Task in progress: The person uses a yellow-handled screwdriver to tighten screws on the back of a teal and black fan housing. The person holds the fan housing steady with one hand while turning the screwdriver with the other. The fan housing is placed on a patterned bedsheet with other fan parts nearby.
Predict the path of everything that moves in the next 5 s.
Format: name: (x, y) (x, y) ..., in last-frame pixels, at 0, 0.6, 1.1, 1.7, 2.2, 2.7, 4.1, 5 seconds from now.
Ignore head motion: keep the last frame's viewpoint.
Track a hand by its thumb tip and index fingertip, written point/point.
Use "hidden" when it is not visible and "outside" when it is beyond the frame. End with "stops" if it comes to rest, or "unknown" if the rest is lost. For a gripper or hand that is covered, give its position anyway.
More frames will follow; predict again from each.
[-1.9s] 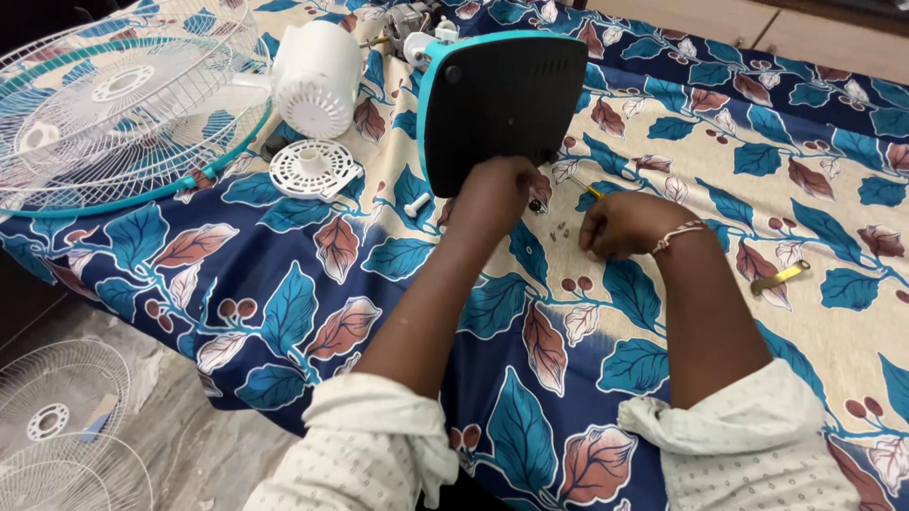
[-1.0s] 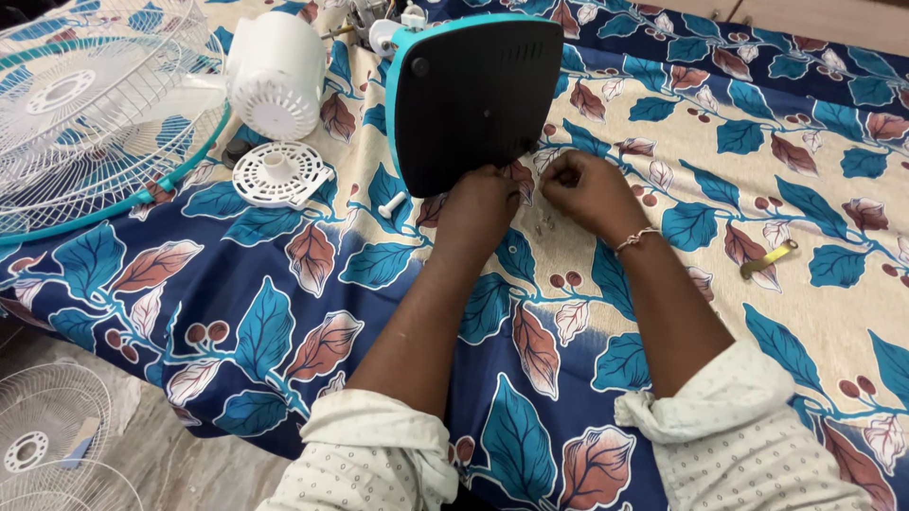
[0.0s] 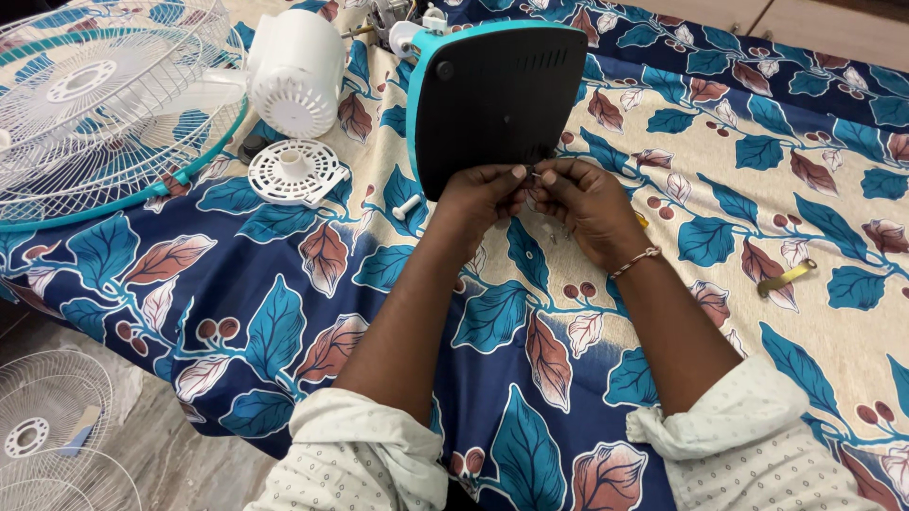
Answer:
teal and black fan base: (497, 108) (497, 108) (503, 113) (504, 104) (503, 106) (509, 93) (512, 83) (489, 77)
yellow-handled screwdriver: (639, 219) (639, 219) (639, 219) (639, 219) (639, 219) (639, 219) (639, 219) (558, 192)
left hand: (520, 169)/(530, 178) (520, 169)/(533, 169) (438, 200)/(399, 195) (450, 163)/(431, 142) (451, 164)/(431, 148) (449, 147)/(438, 145) (455, 175)/(441, 122) (422, 140)/(393, 114)
right hand: (547, 174)/(538, 168) (541, 173)/(534, 162) (555, 164)/(553, 160) (531, 172)/(522, 165) (524, 182)/(519, 167) (462, 189)/(456, 178) (471, 175)/(466, 171) (576, 185)/(583, 182)

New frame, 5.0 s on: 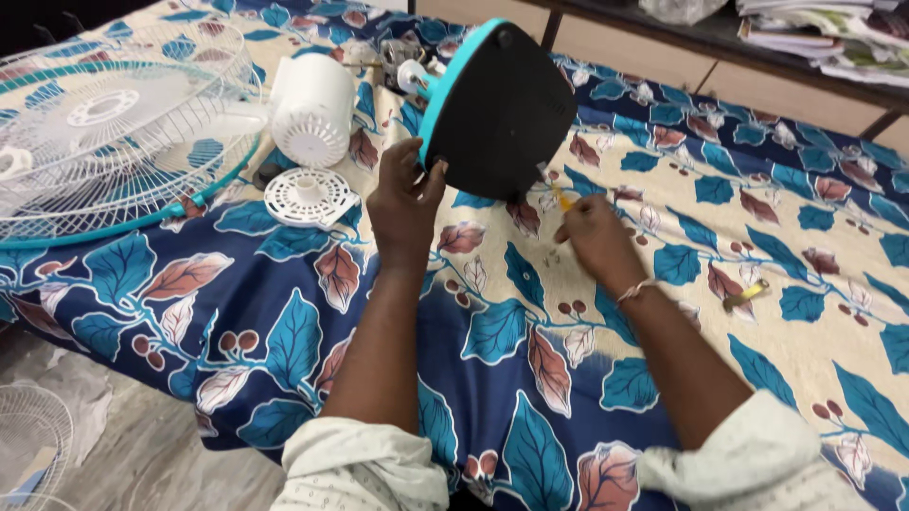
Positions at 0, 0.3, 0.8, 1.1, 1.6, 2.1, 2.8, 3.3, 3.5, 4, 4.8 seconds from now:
yellow-handled screwdriver: (565, 203) (492, 192) (485, 185) (483, 189) (476, 184) (478, 182) (466, 179) (450, 181) (452, 188) (443, 187) (438, 183)
small black rubber foot: hidden hidden (441, 158) (439, 162) (435, 167) (435, 168) (426, 167) (423, 171) stops
left hand: (442, 162)/(418, 139) (442, 163)/(437, 150) (448, 166)/(437, 148) (444, 166)/(437, 148) (444, 169)/(437, 152) (444, 171)/(435, 156) (434, 171)/(423, 159) (428, 173)/(419, 163) stops
right hand: (567, 206)/(571, 204) (489, 205)/(490, 184) (483, 195)/(481, 179) (479, 198)/(477, 185) (486, 187)/(474, 184) (471, 189)/(471, 172) (461, 183)/(468, 172) (451, 177)/(451, 181) (444, 189)/(457, 182) (442, 182)/(452, 183) (439, 176)/(446, 182)

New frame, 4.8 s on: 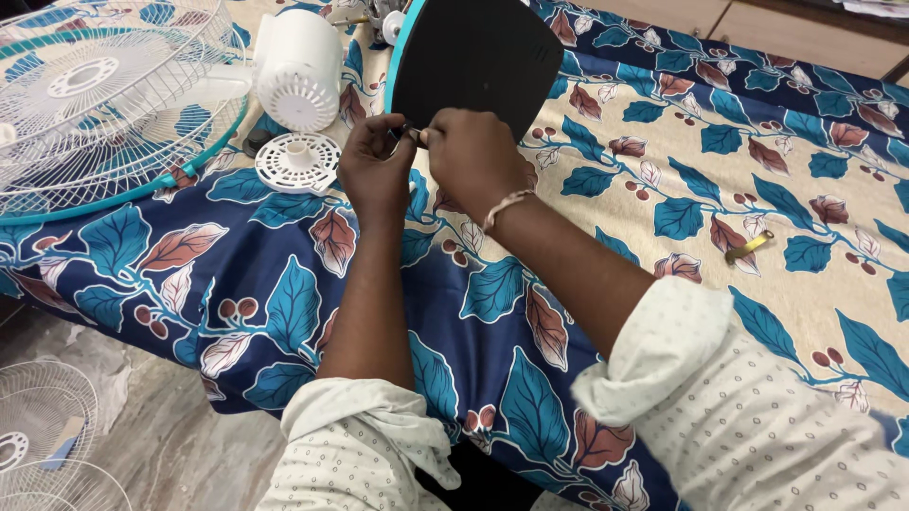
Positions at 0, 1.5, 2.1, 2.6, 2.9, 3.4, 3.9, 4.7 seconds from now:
yellow-handled screwdriver: (425, 136) (429, 132) (423, 135) (421, 133) (423, 138) (422, 132) (441, 137) (470, 146)
right hand: (426, 130)/(434, 137) (433, 146)/(445, 138) (423, 134)/(424, 139) (422, 132)/(426, 147) (430, 132)/(433, 140) (419, 129)/(428, 141) (424, 140)/(433, 134) (475, 142)/(476, 146)

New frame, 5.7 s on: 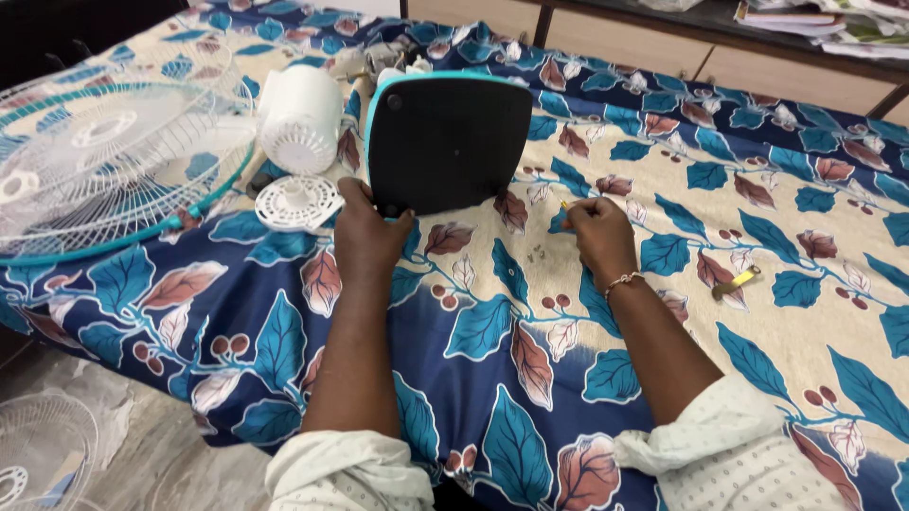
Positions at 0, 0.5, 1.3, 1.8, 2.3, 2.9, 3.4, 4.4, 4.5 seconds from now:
yellow-handled screwdriver: (567, 207) (563, 221) (566, 234) (560, 236) hidden hidden hidden hidden hidden
small metal screw: (511, 273) (511, 273) (511, 273) (511, 273) (517, 278) hidden hidden (499, 239) (499, 241)
left hand: (410, 210)/(365, 194) (413, 229)/(371, 209) (374, 255)/(371, 242) (381, 252)/(378, 242) (371, 255)/(373, 242) (461, 246)/(460, 242) (472, 231)/(470, 218) (499, 243)/(495, 234) (500, 243)/(496, 236)
right hand: (572, 208)/(568, 213) (565, 221)/(568, 222) (564, 237)/(563, 232) (568, 236)/(563, 231) (527, 285)/(518, 276) (525, 258)/(517, 242) (524, 234)/(516, 221) (507, 242)/(505, 231) (505, 245)/(503, 234)

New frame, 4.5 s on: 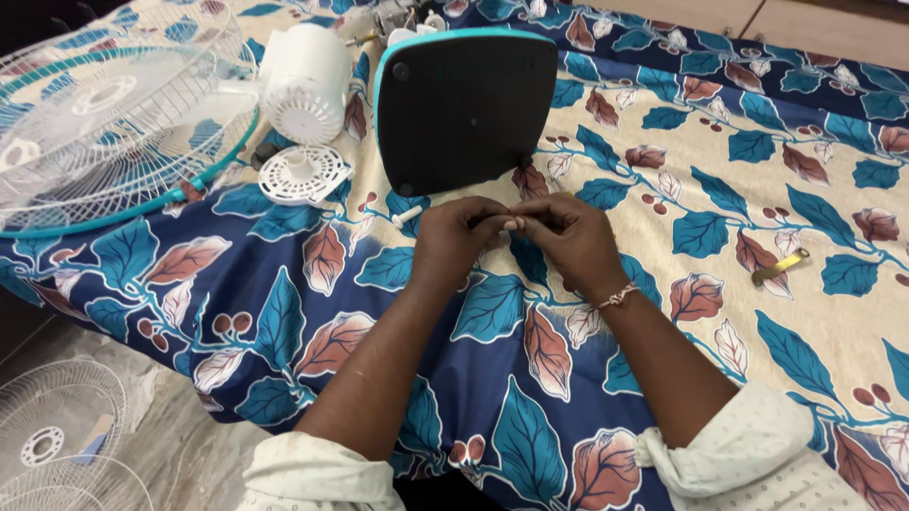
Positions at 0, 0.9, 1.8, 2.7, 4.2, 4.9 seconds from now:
yellow-handled screwdriver: hidden (604, 212) (604, 212) (604, 212) (591, 215) (613, 91)
left hand: (512, 223)/(508, 214) (512, 215)/(516, 214) (539, 51)/(529, 36) (532, 53)/(524, 37) (547, 65)/(522, 40) (545, 61)/(519, 39)
right hand: (518, 225)/(515, 212) (536, 210)/(531, 205) (575, 167)/(573, 165) (545, 67)/(545, 61) (547, 195)/(577, 191) (590, 119)/(590, 103)

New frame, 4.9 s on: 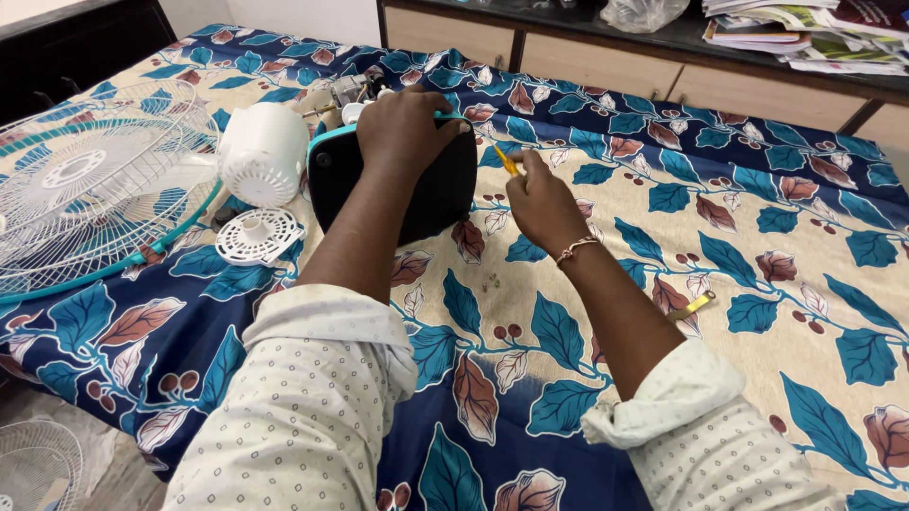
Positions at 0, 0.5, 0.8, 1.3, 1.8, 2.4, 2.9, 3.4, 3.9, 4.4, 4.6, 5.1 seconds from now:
yellow-handled screwdriver: (508, 163) (496, 162) (495, 161) (496, 164) (499, 155) (497, 151) (495, 152) (487, 156) (478, 152) (474, 140) (487, 156) (477, 146)
right hand: (516, 180)/(517, 165) (504, 175)/(500, 154) (503, 173)/(501, 155) (495, 167)/(498, 164) (492, 160)/(507, 153) (488, 153)/(503, 154) (486, 148)/(499, 148) (484, 160)/(498, 155) (481, 148)/(487, 159) (487, 137)/(491, 147) (487, 144)/(493, 156) (490, 152)/(494, 154)

